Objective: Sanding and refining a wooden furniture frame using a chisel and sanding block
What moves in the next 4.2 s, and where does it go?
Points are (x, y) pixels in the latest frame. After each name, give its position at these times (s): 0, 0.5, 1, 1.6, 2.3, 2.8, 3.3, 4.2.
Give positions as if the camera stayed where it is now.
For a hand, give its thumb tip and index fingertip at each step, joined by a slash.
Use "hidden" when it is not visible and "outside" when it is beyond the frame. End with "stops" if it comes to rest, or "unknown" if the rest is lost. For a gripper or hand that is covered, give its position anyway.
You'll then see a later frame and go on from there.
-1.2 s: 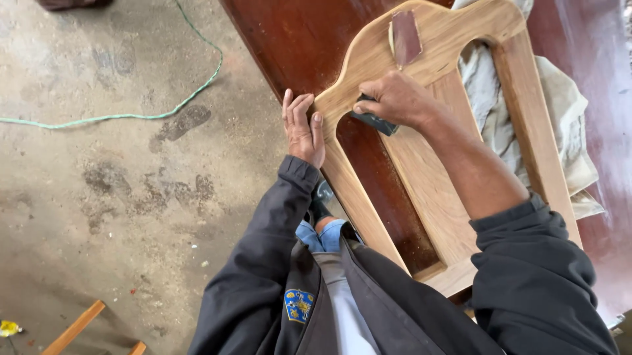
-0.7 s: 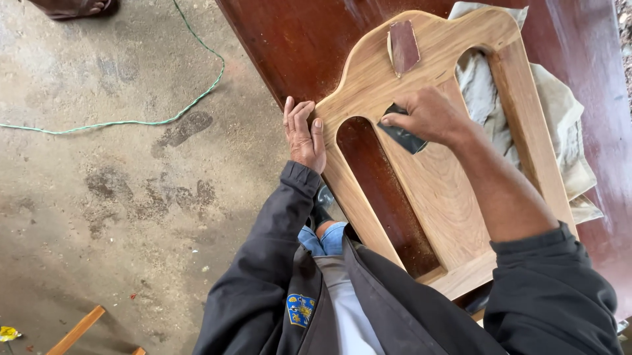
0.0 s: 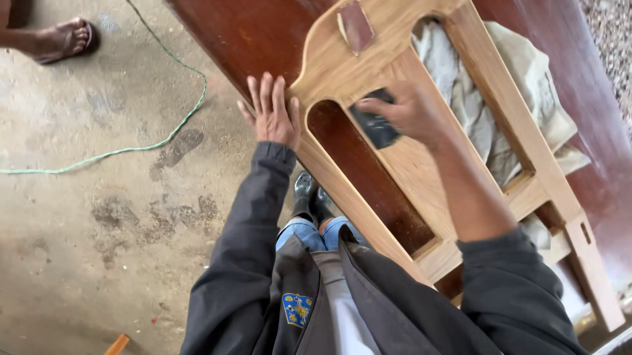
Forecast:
dark sanding block: (375, 120) (529, 217) (567, 305) (534, 270) (518, 285) (497, 273) (479, 267) (477, 262)
reddish-brown folded sandpaper: (355, 27) (355, 27) (355, 27) (355, 27) (355, 27) (366, 29) outside outside
left hand: (297, 99)/(282, 77) (465, 258)/(463, 246) (470, 278)/(486, 238) (475, 162)/(486, 135) (462, 271)/(482, 241) (416, 102)/(405, 57) (334, 100)/(313, 58) (396, 90)/(390, 42)
right hand: (357, 113)/(375, 119) (537, 197)/(541, 218) (570, 302)/(574, 308) (527, 279)/(542, 265) (524, 285)/(538, 276) (508, 273)/(512, 263) (489, 269)/(496, 265) (484, 267)/(490, 261)

